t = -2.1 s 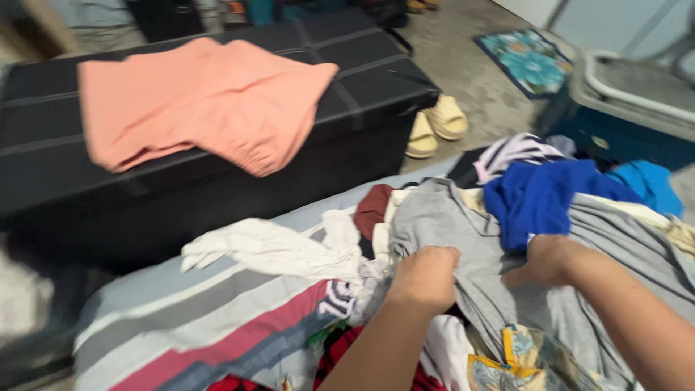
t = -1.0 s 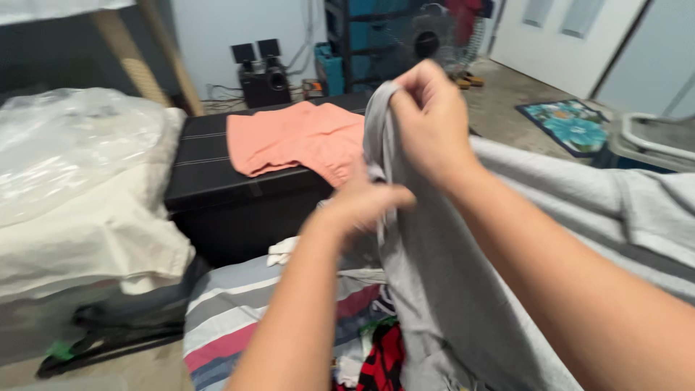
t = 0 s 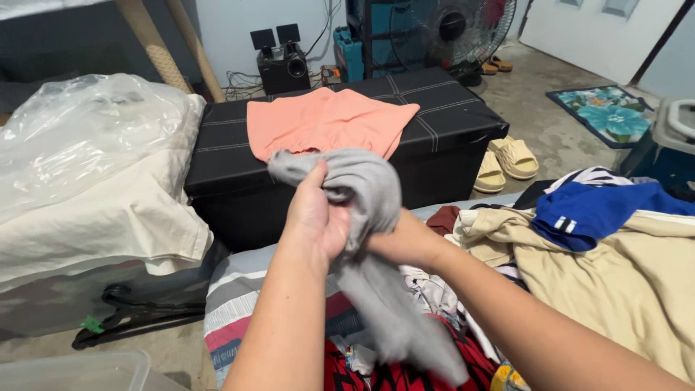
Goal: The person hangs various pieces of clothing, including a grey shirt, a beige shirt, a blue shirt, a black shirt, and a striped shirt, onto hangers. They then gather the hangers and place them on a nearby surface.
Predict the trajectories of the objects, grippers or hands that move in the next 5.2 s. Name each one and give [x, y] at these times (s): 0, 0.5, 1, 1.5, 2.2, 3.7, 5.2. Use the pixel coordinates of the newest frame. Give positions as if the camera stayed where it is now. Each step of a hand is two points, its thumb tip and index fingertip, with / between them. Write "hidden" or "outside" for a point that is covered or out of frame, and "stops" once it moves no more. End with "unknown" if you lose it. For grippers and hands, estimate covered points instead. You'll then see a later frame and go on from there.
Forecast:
grey shirt: [364, 234] [390, 206] [409, 207] [399, 201] [358, 305] [335, 304] [297, 339]
thin black hanger: hidden hidden hidden hidden [350, 205] [304, 201] [318, 156]
left hand: [318, 159]/[342, 158] [339, 251]/[370, 268] [332, 200]/[349, 221] [350, 226]/[374, 241] [363, 216]/[364, 220] [413, 254]/[334, 229] [384, 238]/[326, 220]
right hand: [356, 241]/[352, 215] [433, 132]/[385, 136] [430, 138]/[391, 140] [426, 141]/[402, 139] [356, 202]/[356, 157] [312, 195]/[323, 204] [333, 199]/[326, 197]

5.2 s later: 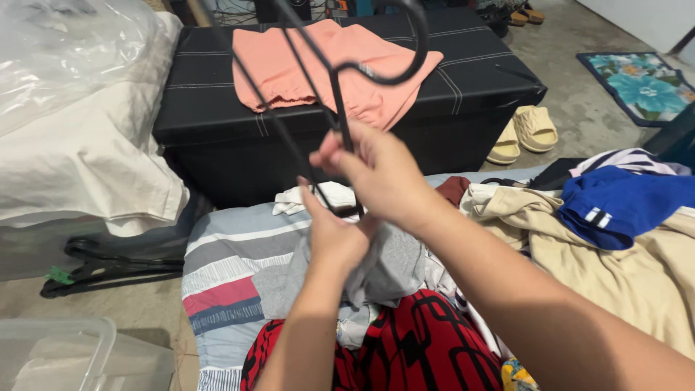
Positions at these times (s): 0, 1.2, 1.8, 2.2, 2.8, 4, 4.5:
thin black hanger: [315, 98] [132, 226] [32, 255] [38, 285] [71, 283] [91, 288] [91, 288]
beige shirt: [608, 266] [608, 266] [608, 266] [608, 266] [608, 266] [608, 266] [572, 281]
left hand: [386, 204]/[318, 176] [96, 267]/[25, 251] [134, 250]/[161, 256] [117, 284]/[115, 319] [148, 271]/[138, 292] [407, 214]/[384, 191] [386, 238]/[370, 214]
right hand: [332, 154]/[323, 152] [269, 173]/[275, 163] [148, 283]/[126, 267] [170, 286]/[149, 267] [226, 267]/[211, 246] [504, 207]/[511, 202] [535, 223]/[546, 221]

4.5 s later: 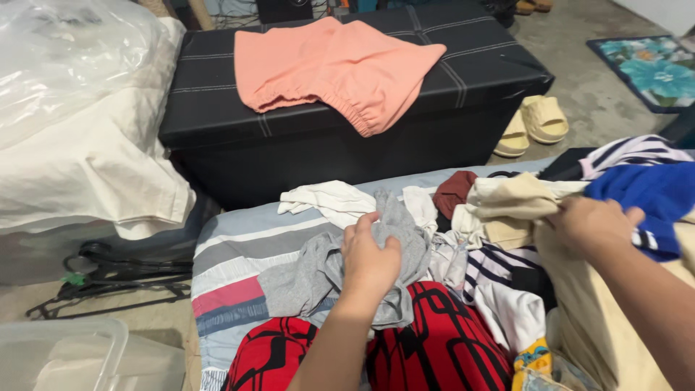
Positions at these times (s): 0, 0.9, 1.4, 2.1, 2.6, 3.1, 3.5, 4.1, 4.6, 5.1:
beige shirt: [592, 282] [652, 342] [636, 277] [499, 294] [463, 283] [450, 342] [449, 343] [366, 284] [334, 296] [315, 280]
black plastic hanger: hidden hidden hidden hidden hidden [420, 251] [420, 251] [318, 152] [343, 155] [359, 89]
white t-shirt: hidden [670, 310] outside [385, 204] [300, 231] [474, 271] stops
royal blue shorts: [646, 201] [529, 216] [312, 206] [308, 224] [205, 246] [212, 298] stops
left hand: [392, 240]/[374, 215] [460, 211]/[423, 186] [230, 178]/[247, 167] [287, 202]/[317, 195] [163, 246]/[186, 215] [279, 220]/[325, 232] [393, 329]/[388, 308] [276, 197]/[262, 187] [244, 204]/[271, 218] [202, 192]/[194, 193]
right hand: [549, 220]/[562, 217] [253, 187]/[261, 168] [477, 261]/[485, 221] [408, 226]/[433, 144] [484, 204]/[499, 179] [307, 294]/[282, 290] [407, 230]/[395, 214] [370, 166]/[381, 163] [335, 114]/[351, 144] [390, 43]/[385, 69]

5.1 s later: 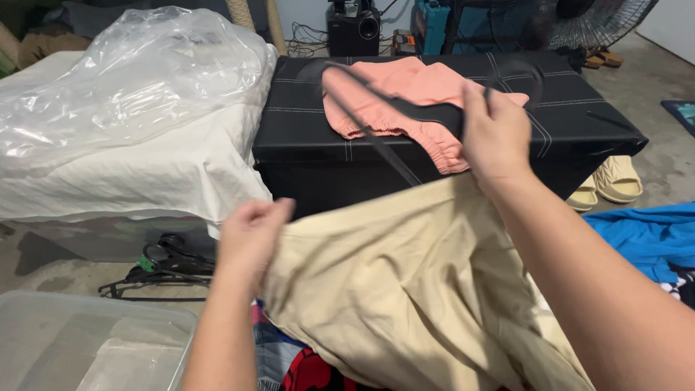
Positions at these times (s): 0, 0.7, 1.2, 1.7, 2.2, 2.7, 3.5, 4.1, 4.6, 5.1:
beige shirt: [407, 288] [406, 306] [425, 294] [417, 280] [408, 301] [428, 285] [406, 313] outside [414, 360] [441, 368]
black plastic hanger: [440, 125] [365, 181] [328, 176] [312, 164] [298, 102] [348, 125] stops
white t-shirt: [545, 302] [545, 302] [545, 302] [545, 302] [545, 302] [545, 302] [545, 302] [545, 302] [489, 227] [517, 258]
wide black plastic hanger: [564, 270] [564, 270] [564, 270] [564, 270] [564, 270] [564, 270] [564, 270] [522, 269] [566, 90] [539, 110]
left hand: [288, 203]/[277, 203] [305, 205]/[281, 201] [256, 209]/[235, 212] [239, 208]/[224, 209] [262, 157]/[261, 134] [426, 209]/[398, 174] [388, 249]/[403, 263] [394, 265]/[414, 308] [426, 338]/[388, 318] [432, 162]/[421, 172]
right hand: [470, 86]/[460, 108] [373, 139]/[389, 160] [427, 188]/[413, 185] [481, 151]/[472, 152] [452, 190]/[444, 197] [452, 154]/[439, 162] [444, 295]/[449, 286] [521, 301]/[549, 277] [571, 142]/[597, 81] [533, 142]/[544, 102]

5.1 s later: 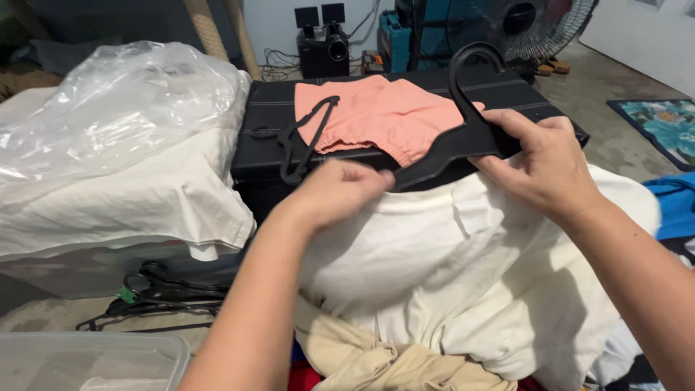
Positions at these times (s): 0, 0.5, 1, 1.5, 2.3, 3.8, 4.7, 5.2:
white t-shirt: [467, 266] [444, 257] [455, 280] [434, 303] [432, 299] [402, 333] [413, 368] [400, 353]
wide black plastic hanger: [472, 136] [488, 129] [516, 97] [568, 95] [450, 148] [308, 129] stops
royal blue shorts: [264, 306] [264, 306] [264, 306] [264, 306] [264, 306] [264, 306] [264, 306] [316, 272]
blue plastic hanger: hidden hidden hidden hidden hidden [341, 257] [341, 257] [367, 236]
left hand: [390, 182]/[383, 191] [336, 168]/[328, 178] [418, 229]/[390, 191] [421, 262]/[395, 245] [391, 209]/[386, 222] [355, 319]/[354, 311] [313, 339]/[283, 343] [326, 298]/[343, 303]
right hand: [477, 162]/[483, 127] [502, 148]/[507, 109] [513, 104]/[541, 100] [582, 76]/[614, 64] [426, 106]/[454, 112] [369, 279]/[363, 275] [383, 350]/[373, 331] [382, 321]/[380, 307]

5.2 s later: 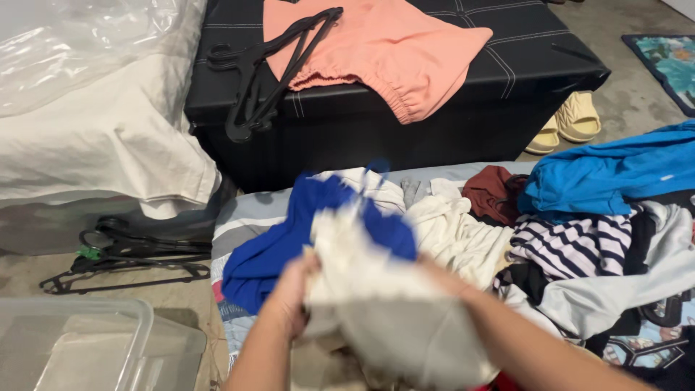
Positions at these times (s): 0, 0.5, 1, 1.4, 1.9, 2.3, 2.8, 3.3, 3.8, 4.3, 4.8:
white t-shirt: [396, 304] [488, 224] [369, 301] stops
royal blue shorts: [309, 234] [351, 148] [417, 174] [439, 208] [472, 264] [460, 265] [436, 244] stops
blue plastic hanger: [369, 182] [456, 83] [355, 162] [436, 103] [504, 189] [460, 56] [444, 68] [293, 38] [295, 43] [305, 42] [305, 42]
bright sky-blue shirt: [608, 174] [608, 174] [608, 174] [608, 174] [608, 174] [608, 174] [608, 174] [608, 174] [608, 174] [646, 166] [555, 89]
striped shirt: [572, 245] [572, 245] [572, 245] [572, 245] [572, 245] [572, 245] [572, 245] [572, 245] [572, 245] [572, 245] [582, 96]
black and light grey garment: [619, 285] [619, 285] [619, 285] [619, 285] [619, 285] [619, 285] [619, 285] [619, 285] [619, 285] [619, 285] [596, 211]
left hand: [319, 252]/[339, 256] [363, 215]/[387, 228] [352, 78]/[385, 111] [373, 70]/[410, 89] [274, 118]/[291, 101] [348, 211]/[348, 196] [298, 147]/[287, 151] [244, 108]/[244, 112] [283, 97]/[252, 67] [438, 157]/[436, 126] [493, 179]/[473, 178]
right hand: [382, 276]/[379, 259] [478, 160]/[467, 122] [522, 185]/[455, 133] [426, 125]/[422, 55] [510, 158]/[493, 177] [537, 27]/[499, 53] outside [492, 95]/[499, 66] [636, 167]/[647, 170] [559, 201]/[578, 183] [443, 268]/[445, 233]

